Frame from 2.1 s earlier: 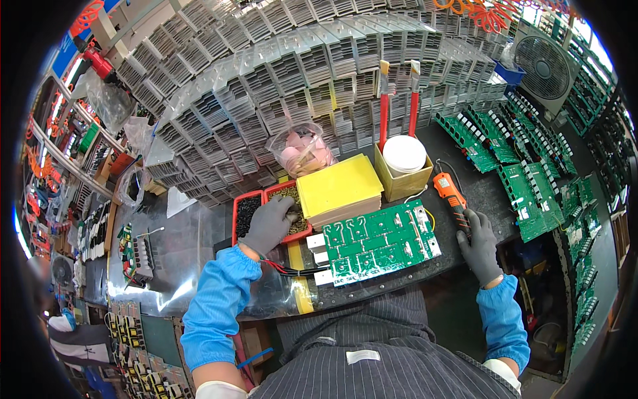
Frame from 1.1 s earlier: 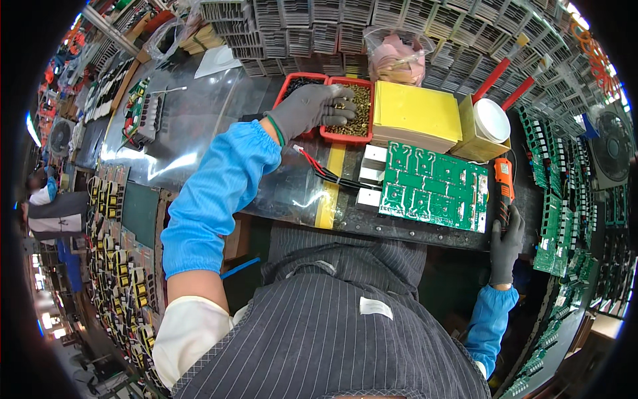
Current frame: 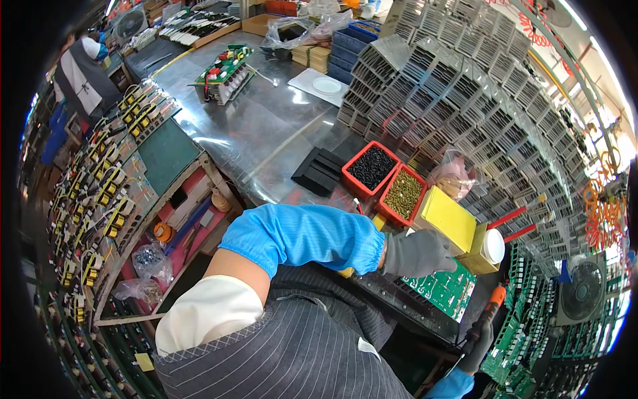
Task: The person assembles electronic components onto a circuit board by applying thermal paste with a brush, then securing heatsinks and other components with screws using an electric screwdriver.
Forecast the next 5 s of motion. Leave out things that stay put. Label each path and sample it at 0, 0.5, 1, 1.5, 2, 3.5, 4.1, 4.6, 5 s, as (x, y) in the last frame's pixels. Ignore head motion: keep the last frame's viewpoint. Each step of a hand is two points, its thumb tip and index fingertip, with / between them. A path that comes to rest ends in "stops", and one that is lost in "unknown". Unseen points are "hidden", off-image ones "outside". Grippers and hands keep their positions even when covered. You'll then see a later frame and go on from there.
orange and black electric screwdriver: (488, 312) (489, 362) (480, 362) (480, 347) (498, 349) (520, 301) (506, 278) (518, 280) (517, 276)
left hand: (439, 271)/(446, 267) (401, 320)/(401, 321) (377, 302)/(381, 306) (385, 282)/(389, 283) (385, 302)/(393, 299) (393, 284)/(433, 241) (393, 284)/(431, 236) (398, 284)/(434, 235) (411, 274)/(432, 247)
right hand: (483, 325)/(482, 316) (499, 364)/(516, 343) (473, 371)/(513, 334) (495, 344)/(513, 322) (507, 348)/(528, 323) (533, 297)/(529, 278) (523, 258)/(534, 230) (530, 262)/(549, 235) (515, 268)/(520, 250)

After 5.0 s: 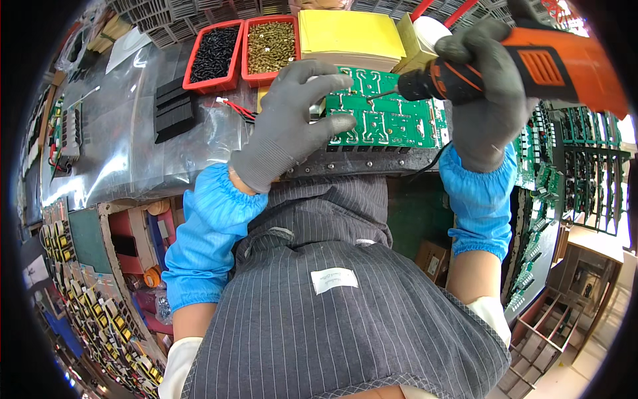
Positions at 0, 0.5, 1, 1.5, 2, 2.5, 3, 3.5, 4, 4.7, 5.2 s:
orange and black electric screwdriver: (503, 70) (526, 104) (525, 99) (509, 83) (459, 45) (467, 46) (466, 26) (499, 71) (518, 116) (517, 118) (526, 131)
brass screw: hidden (365, 109) (353, 113) (354, 124) (361, 128) (361, 131) hidden hidden hidden hidden hidden
left hand: (345, 129)/(346, 82) (357, 119)/(356, 105) (346, 130)/(345, 113) (347, 136)/(344, 97) (325, 161)/(338, 74) (324, 155)/(338, 72) (331, 106)/(333, 74) (347, 97)/(346, 84) (338, 127)/(336, 112) (345, 142)/(340, 123) (347, 152)/(343, 135)
right hand: (493, 55)/(483, 26) (547, 99)/(544, 32) (547, 94)/(542, 31) (529, 65)/(516, 20) (439, 36)/(427, 12) (434, 40)/(423, 21) (437, 5)/outside (480, 52)/(487, 21) (534, 99)/(515, 93) (533, 108)/(524, 69) (545, 125)/(527, 119)

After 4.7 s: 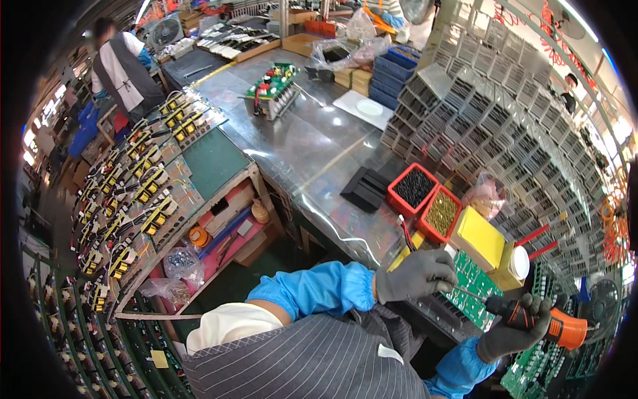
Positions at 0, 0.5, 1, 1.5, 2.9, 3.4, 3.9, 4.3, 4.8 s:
orange and black electric screwdriver: (536, 319) (537, 324) (530, 331) (529, 330) (533, 325) (532, 325) (532, 324) (539, 324) (556, 291)
brass screw: hidden hidden (434, 296) (429, 294) (444, 295) (444, 296) (444, 297) (458, 287) (475, 274)
left hand: (445, 293)/(451, 282) (442, 299)/(448, 289) (437, 299)/(442, 292) (436, 299)/(444, 291) (438, 255)/(440, 252) (443, 254)/(447, 249) (442, 255)/(447, 251) (444, 245)/(452, 236) (438, 261)/(452, 248)
right hand: (547, 311)/(555, 292) (549, 320)/(541, 318) (541, 326)/(561, 301) (537, 328)/(559, 303) (540, 321)/(559, 299) (541, 320)/(558, 300) (540, 320)/(558, 301) (548, 319)/(566, 297) (563, 284)/(579, 259)

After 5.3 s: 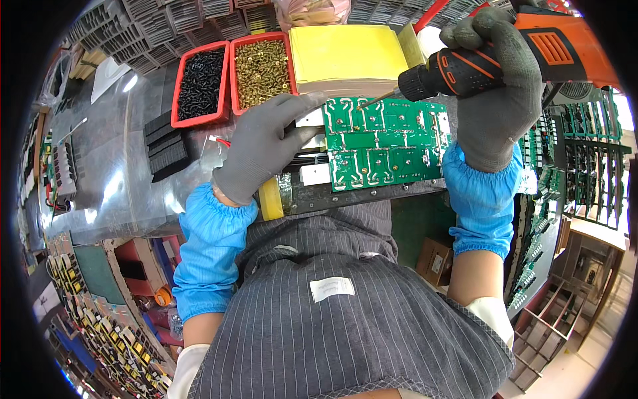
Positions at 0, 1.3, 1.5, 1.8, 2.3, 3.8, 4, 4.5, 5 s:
orange and black electric screwdriver: (503, 62) (487, 50) (475, 42) (461, 43) (487, 55) (543, 127) (525, 81) (494, 52) (485, 46)
brass screw: hidden hidden hidden hidden hidden (353, 132) (396, 119) (393, 119) (388, 113)
left hand: (306, 135)/(319, 99) (307, 131)/(320, 97) (309, 131)/(319, 96) (308, 129)/(319, 96) (309, 125)/(319, 91) (354, 149)/(349, 126) (349, 174)/(325, 100) (339, 189)/(313, 108) (343, 188)/(311, 108)
right hand: (512, 28)/outside (500, 20)/outside (487, 6)/outside (462, 2)/outside (476, 38)/(455, 14) (547, 107)/(533, 83) (522, 55)/(526, 20) (470, 42)/(474, 4) (463, 26)/(466, 2)

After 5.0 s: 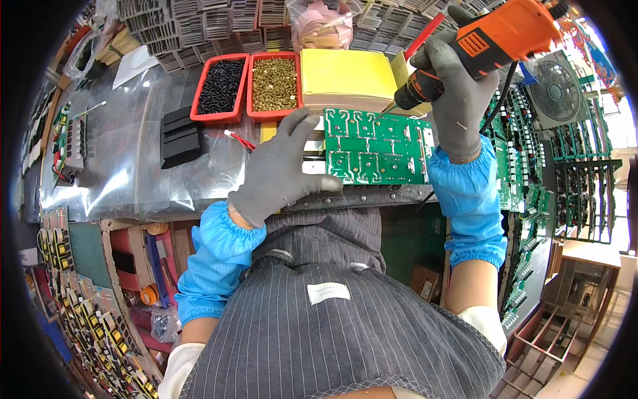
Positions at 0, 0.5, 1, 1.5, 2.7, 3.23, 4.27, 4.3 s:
orange and black electric screwdriver: (455, 62) (448, 52) (443, 51) (445, 49) (457, 65) (461, 73) (461, 137) (461, 137)
left hand: (336, 190)/(313, 119) (335, 189)/(314, 118) (337, 190)/(314, 120) (339, 192)/(314, 121) (338, 190)/(313, 120) (340, 192)/(314, 122) (297, 150)/(287, 124) (290, 147)/(285, 128)
right hand: (436, 47)/(441, 29) (432, 39)/(428, 34) (418, 44)/(417, 29) (425, 38)/(421, 30) (428, 57)/(423, 18) (435, 62)/(439, 28) (436, 131)/(437, 123) (431, 127)/(427, 122)

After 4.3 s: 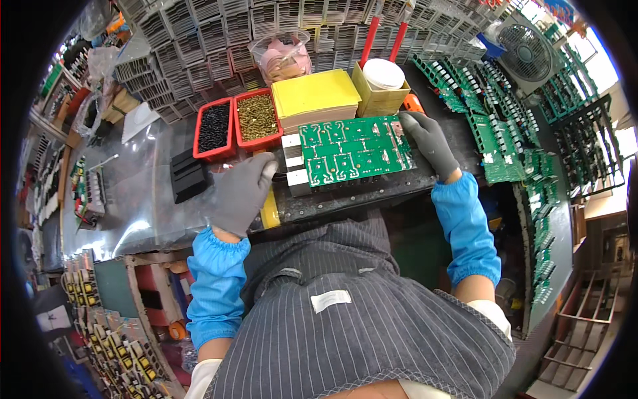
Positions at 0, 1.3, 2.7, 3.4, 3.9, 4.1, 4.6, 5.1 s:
green circuit board with aluminium heatsinks: (350, 151) (334, 169) (333, 166) stops
red-handled brush: (400, 39) (400, 39) (458, 77) (450, 61) (433, 85) (426, 100) (446, 112) (381, 172)
left hand: (276, 166)/(270, 152) (286, 179)/(276, 157) (296, 180)/(281, 154) (292, 174)/(280, 150) (292, 176)/(280, 148) (290, 177)/(280, 148) (296, 181)/(281, 146) (298, 184)/(283, 150)
right hand: (402, 121)/(400, 118) (424, 158)/(412, 140) (432, 65)/(423, 64) (420, 60)/(416, 59) (410, 76)/(405, 71) (409, 87)/(404, 78) (419, 99)/(416, 87) (344, 170)/(338, 161)

